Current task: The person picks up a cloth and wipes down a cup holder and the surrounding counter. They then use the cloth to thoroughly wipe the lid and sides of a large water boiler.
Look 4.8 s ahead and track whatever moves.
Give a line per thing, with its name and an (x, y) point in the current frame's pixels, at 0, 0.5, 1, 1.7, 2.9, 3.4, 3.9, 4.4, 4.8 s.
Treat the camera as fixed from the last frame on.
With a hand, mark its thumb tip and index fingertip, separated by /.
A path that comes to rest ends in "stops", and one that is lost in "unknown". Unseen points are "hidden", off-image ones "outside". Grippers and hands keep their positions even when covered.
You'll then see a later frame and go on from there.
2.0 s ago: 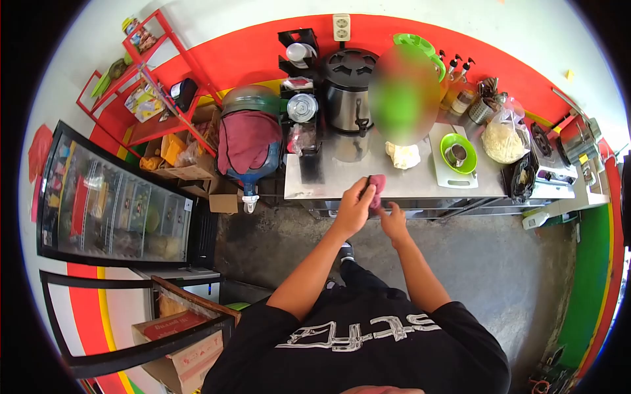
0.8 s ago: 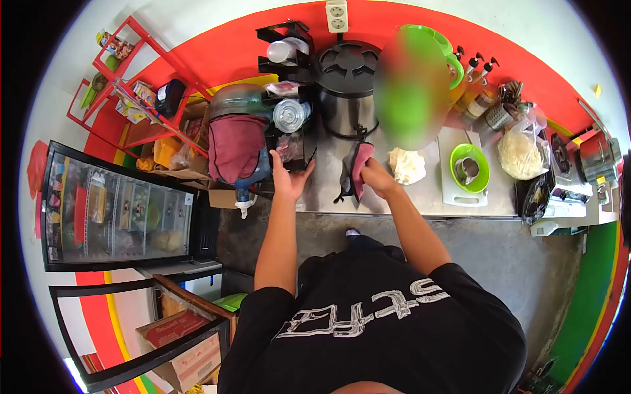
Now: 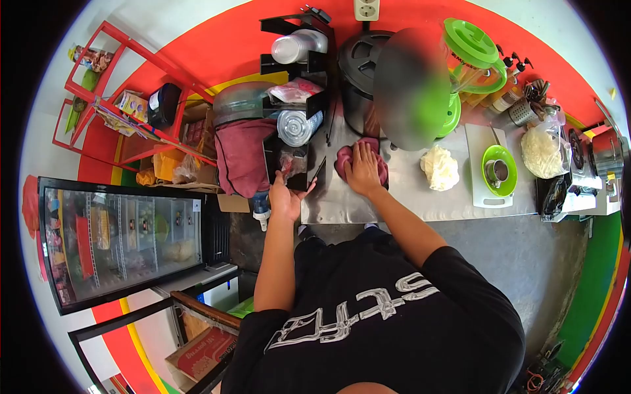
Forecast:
maroon cloth: (361, 164) (353, 166) (351, 146) (355, 184) (360, 153) (368, 159) (365, 161) (376, 165) (376, 165)
black tiered cup holder: (296, 108) (295, 105) (293, 103) (294, 105) (303, 115) (312, 112) (319, 113) (308, 112) (302, 109)
left hand: (278, 169)/(292, 164) (271, 168)/(289, 166) (267, 171)/(282, 167) (267, 170)/(282, 166) (286, 180)/(301, 177) (292, 177)/(291, 173) (267, 130)/(274, 122) (298, 83)/(304, 80) (318, 77)/(329, 83)
right hand: (344, 164)/(357, 142) (340, 175)/(336, 153) (328, 142)/(333, 119) (347, 199)/(331, 185) (342, 154)/(342, 132) (350, 167)/(342, 147) (347, 145)/(351, 128) (319, 109)/(330, 98) (317, 107)/(325, 98)

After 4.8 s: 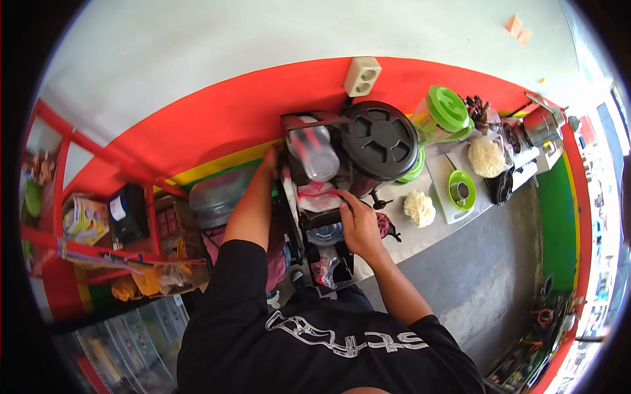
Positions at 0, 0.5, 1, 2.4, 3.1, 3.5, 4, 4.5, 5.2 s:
black tiered cup holder: (317, 205) (319, 204) (320, 204) (328, 215) (328, 215) (328, 215) (329, 215) (319, 197) (318, 195)
black power adapter with cord: hidden hidden hidden (267, 110) (327, 150) (339, 162) (313, 126) stops
left hand: (279, 143)/(291, 147) (273, 120)/(288, 127) (279, 122)/(295, 130) (246, 120)/(245, 99) (293, 181)/(293, 131) (312, 197)/(303, 163) (314, 193)/(293, 164) (298, 169)/(290, 149) (300, 165)/(284, 147)
right hand: (342, 205)/(341, 192) (341, 212)/(346, 187) (342, 212)/(342, 194) (374, 195)/(379, 183) (351, 177)/(353, 150) (363, 174)/(364, 160) (343, 175)/(347, 144) (328, 149)/(330, 121) (322, 150)/(326, 118)

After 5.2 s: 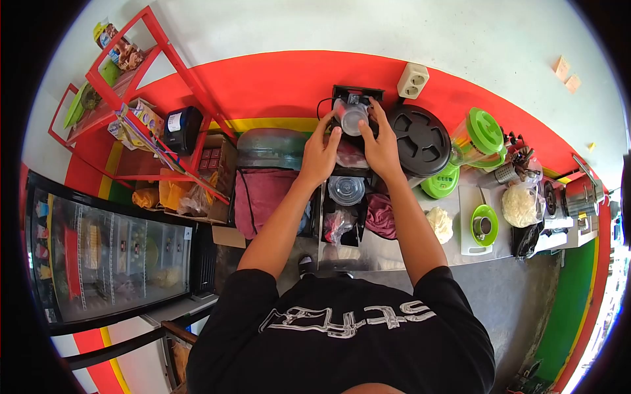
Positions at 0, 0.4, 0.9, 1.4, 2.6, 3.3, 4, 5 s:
maroon cloth: (381, 216) (381, 216) (381, 216) (382, 217) (377, 211) (374, 217) (369, 233) (371, 235)
left hand: (338, 128)/(331, 113) (342, 126)/(323, 103) (342, 136)/(324, 103) (328, 203)/(315, 180) (321, 210)/(320, 193) (325, 211)/(322, 192) (314, 285)/(309, 272) (320, 293)/(319, 282)
right hand: (360, 122)/(371, 100) (353, 125)/(373, 98) (361, 143)/(382, 117) (369, 227)/(369, 207) (389, 219)/(395, 221) (357, 222)/(358, 205) (352, 242)/(365, 223) (357, 252)/(366, 233)

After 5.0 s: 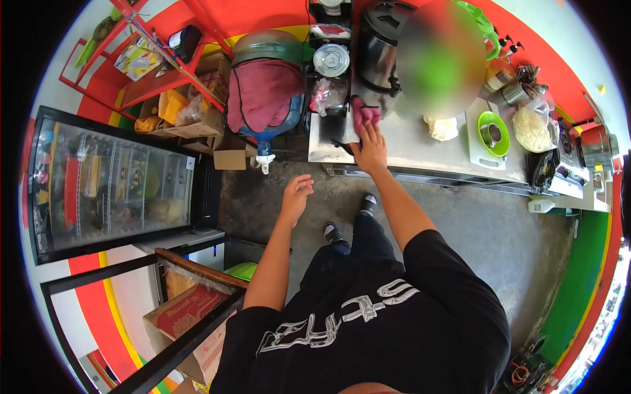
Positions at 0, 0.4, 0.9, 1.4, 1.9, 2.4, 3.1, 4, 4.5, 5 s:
maroon cloth: (365, 120) (372, 127) (352, 124) (309, 168) (409, 108) (435, 106) (432, 102) (452, 54) (414, 57) (405, 42)
steel water boiler with black lid: (385, 51) (385, 51) (385, 51) (385, 51) (385, 51) (384, 46) (387, 67) (407, 89) stops
left hand: (309, 185)/(309, 175) (312, 169)/(304, 155) (330, 171)/(314, 152) (311, 169)/(293, 160) (378, 132)/(377, 123) (401, 85)/(398, 87) (396, 115)/(394, 116) (391, 122)/(381, 106) (393, 62)/(376, 45) (395, 61)/(380, 46)
right hand: (351, 144)/(361, 124) (376, 123)/(371, 117) (356, 141)/(349, 122) (326, 177)/(313, 170) (423, 109)/(413, 101) (437, 118)/(437, 104) (430, 115)/(432, 100) (447, 63)/(452, 48) (422, 80)/(411, 59) (409, 51)/(399, 36)

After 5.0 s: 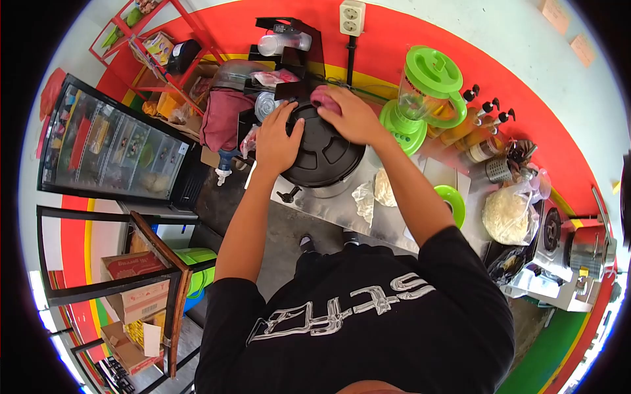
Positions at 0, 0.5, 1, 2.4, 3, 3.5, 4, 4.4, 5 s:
maroon cloth: (325, 99) (294, 111) (303, 98) (305, 99) (311, 109) (298, 113) (287, 119) (278, 137) (287, 163)
left hand: (302, 122)/(294, 104) (290, 122)/(281, 95) (286, 126)/(273, 100) (287, 118)/(272, 99) (285, 117)/(287, 101) (284, 118)/(286, 105) (256, 117)/(267, 109) (253, 130)/(261, 124) (321, 184)/(271, 140)
right hand: (323, 110)/(323, 92) (289, 115)/(292, 93) (303, 106)/(308, 93) (314, 117)/(316, 103) (317, 113)/(317, 114) (297, 127)/(299, 100) (288, 133)/(286, 113) (293, 156)/(278, 138) (300, 173)/(290, 160)

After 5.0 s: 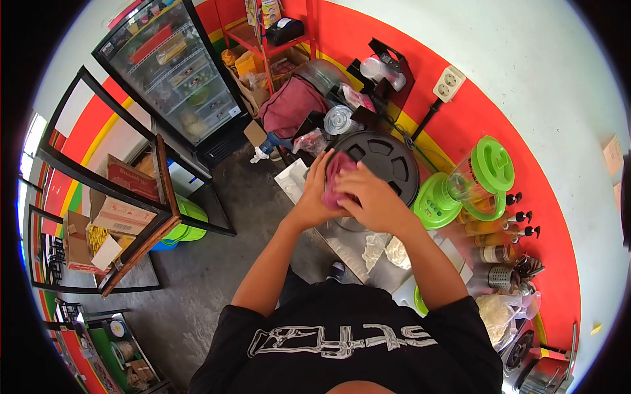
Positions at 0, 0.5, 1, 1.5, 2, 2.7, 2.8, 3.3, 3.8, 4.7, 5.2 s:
maroon cloth: (338, 178) (351, 160) (344, 177) (366, 200) (391, 188) (387, 137) (384, 144) (378, 169) (427, 151) (415, 181) (407, 165)
left hand: (353, 213)/(331, 151) (349, 219)/(338, 156) (348, 218)/(343, 160) (343, 207)/(347, 164) (349, 172)/(341, 162) (354, 156)/(343, 160) (345, 152)/(342, 146) (337, 149)/(332, 137) (367, 151)/(361, 136) stops
right hand: (344, 194)/(341, 177) (347, 188)/(352, 166) (354, 203)/(343, 187) (381, 220)/(372, 208) (368, 200)/(378, 172) (388, 141)/(393, 130) (366, 143)/(373, 128) (363, 201)/(356, 188) (433, 163)/(430, 145) (420, 182)/(415, 178) (398, 179)/(399, 168)

